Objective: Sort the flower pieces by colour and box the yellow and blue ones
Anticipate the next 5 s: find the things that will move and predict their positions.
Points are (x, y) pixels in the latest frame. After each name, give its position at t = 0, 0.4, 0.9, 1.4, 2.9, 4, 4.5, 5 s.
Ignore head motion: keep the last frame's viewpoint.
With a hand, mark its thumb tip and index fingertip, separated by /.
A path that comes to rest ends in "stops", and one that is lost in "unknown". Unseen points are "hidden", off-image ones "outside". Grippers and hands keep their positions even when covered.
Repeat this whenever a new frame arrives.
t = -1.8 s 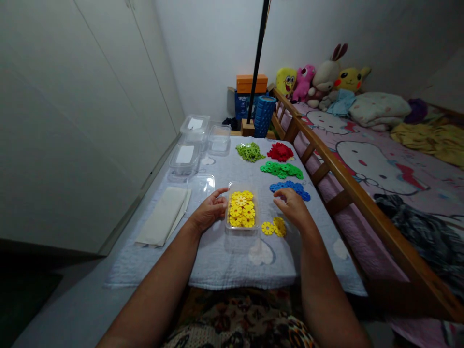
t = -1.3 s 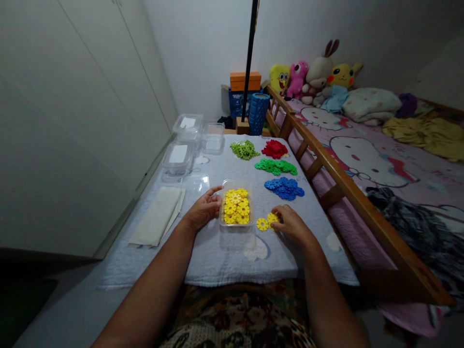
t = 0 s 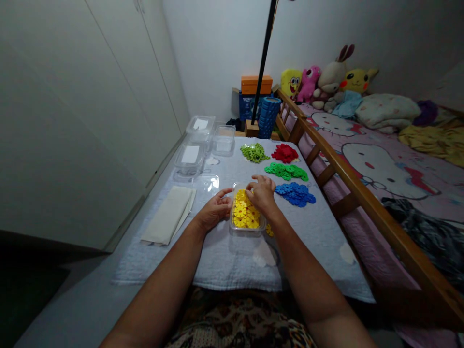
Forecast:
yellow flower piece: hidden (281, 223) (281, 222) (278, 213) hidden hidden hidden hidden
right hand: (247, 191)/(246, 192) (271, 199)/(270, 196) (283, 228)/(282, 222) (279, 209)/(280, 211) (283, 217)/(285, 218) (273, 204)/(270, 205) (271, 211)/(267, 209) (274, 227)/(276, 226)

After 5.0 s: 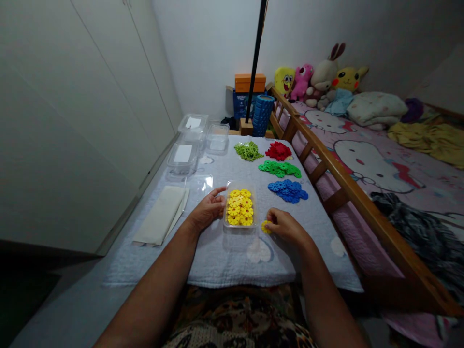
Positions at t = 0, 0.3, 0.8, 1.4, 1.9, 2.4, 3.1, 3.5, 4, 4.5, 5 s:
yellow flower piece: (266, 226) (261, 210) (243, 208) hidden hidden hidden hidden hidden hidden hidden hidden
clear plastic lid: (202, 187) (202, 187) (202, 187) (202, 187) (202, 187) (201, 188) (184, 192) (195, 180) (235, 198) (241, 199) (242, 201)
left hand: (228, 205)/(228, 190) (228, 205)/(228, 190) (228, 202)/(226, 189) (217, 195)/(216, 186) (216, 204)/(214, 200) (205, 199)/(197, 190) (187, 181)/(187, 171) (189, 169)/(184, 157) (221, 184)/(217, 177) (225, 187)/(222, 181) (228, 190)/(226, 185)
right hand: (268, 224)/(270, 223) (261, 207)/(263, 208) (244, 210)/(239, 210) (265, 198)/(263, 198) (263, 203)/(260, 203) (263, 204)/(259, 204) (263, 204)/(259, 204) (268, 198)/(266, 198) (254, 204)/(253, 200) (256, 206)/(256, 202) (255, 209)/(257, 204)

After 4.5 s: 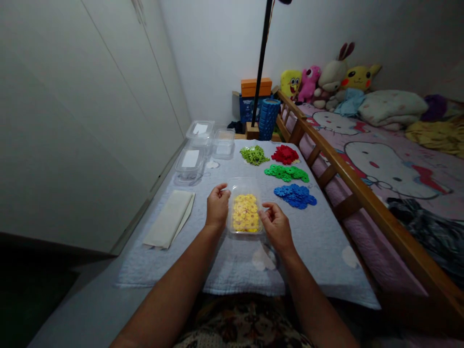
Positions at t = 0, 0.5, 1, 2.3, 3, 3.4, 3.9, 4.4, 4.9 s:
clear plastic box of yellow pieces: (245, 215) (246, 215) (245, 214) (245, 214) (276, 214) (313, 226) (328, 228) (336, 224) (342, 223)
clear plastic lid: (245, 205) (246, 207) (246, 209) (245, 208) (279, 209) (317, 221) (335, 224) (344, 221) (350, 219)
left hand: (230, 192)/(228, 185) (233, 195)/(231, 190) (233, 210)/(228, 200) (235, 217)/(232, 217) (270, 230)/(267, 220) (308, 250)/(305, 232) (330, 248)/(323, 233) (333, 245)/(329, 231) (337, 244)/(338, 228)
right hand: (261, 212)/(261, 208) (260, 215)/(262, 210) (260, 216)/(262, 208) (259, 215)/(261, 212) (291, 216)/(287, 212) (329, 228)/(324, 225) (345, 233)/(338, 226) (335, 233)/(328, 224) (334, 230)/(333, 222)

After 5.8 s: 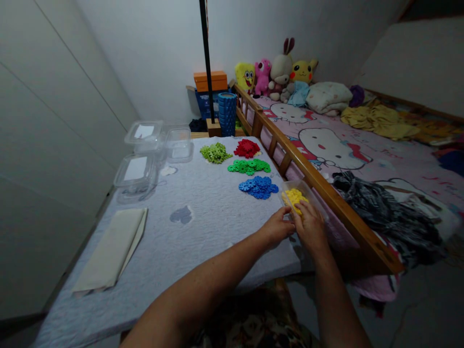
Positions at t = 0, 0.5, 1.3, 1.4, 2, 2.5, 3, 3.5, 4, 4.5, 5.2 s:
left hand: (297, 231)/(296, 210) (298, 231)/(297, 210) (300, 231)/(297, 209) (301, 231)/(297, 209) (302, 232)/(299, 211) (301, 230)/(297, 210) (262, 220)/(263, 207) (218, 211)/(220, 202) (214, 211)/(217, 204) stops
right hand: (295, 212)/(293, 205) (296, 212)/(293, 205) (295, 212)/(293, 205) (295, 212)/(292, 204) (297, 213)/(293, 206) (297, 212)/(293, 204) (297, 211)/(294, 204) (298, 212)/(294, 204) (299, 214)/(295, 206) (300, 215)/(296, 208) (251, 182)/(259, 174)

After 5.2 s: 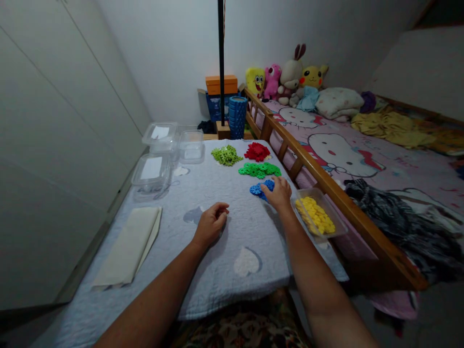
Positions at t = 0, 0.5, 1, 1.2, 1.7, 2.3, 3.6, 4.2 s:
pile of blue flower pieces: (265, 189) (264, 190) (252, 199) (244, 202) (230, 208) (227, 209) (226, 211) (233, 210)
empty clear plastic box: (152, 176) (152, 176) (152, 176) (152, 176) (152, 176) (152, 173) (190, 202) (190, 202)
clear lid with white label: (152, 168) (152, 168) (152, 168) (152, 168) (152, 168) (151, 168) (189, 192) (189, 192)
left hand: (226, 213)/(229, 208) (233, 215)/(234, 205) (254, 218)/(248, 189) (250, 215)/(246, 190) (212, 202)/(206, 183) (158, 185)/(159, 181) (225, 239)/(222, 216) (242, 230)/(235, 207)
right hand: (262, 185)/(270, 178) (261, 187)/(268, 182) (249, 193)/(250, 188) (241, 195)/(239, 190) (239, 190)/(237, 186) (237, 192)/(236, 189) (231, 198)/(229, 190) (235, 198)/(230, 195)

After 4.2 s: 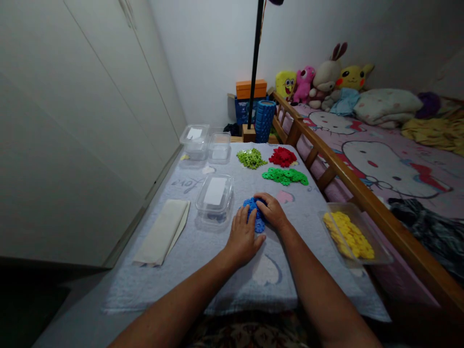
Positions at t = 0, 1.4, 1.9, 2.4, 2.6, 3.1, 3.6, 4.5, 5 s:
empty clear plastic box: (215, 200) (217, 199) (217, 199) (219, 198) (219, 197) (221, 199) (223, 196) (227, 195) (223, 200)
clear lid with white label: (215, 190) (216, 191) (216, 191) (216, 191) (216, 191) (215, 189) (197, 184) (197, 189) (197, 189)
left hand: (262, 236)/(257, 211) (226, 211)/(215, 203) (226, 211)/(215, 203) (225, 211)/(214, 204) (223, 212)/(212, 204) (209, 211)/(210, 203) (192, 200)/(193, 198) (200, 203)/(201, 205) unknown
right hand: (257, 202)/(252, 198) (228, 200)/(233, 195) (228, 203)/(229, 196) (225, 203)/(227, 199) (226, 203)/(228, 199) (229, 205)/(229, 200) (233, 204)/(232, 198) (266, 207)/(263, 202) (259, 215)/(256, 207)

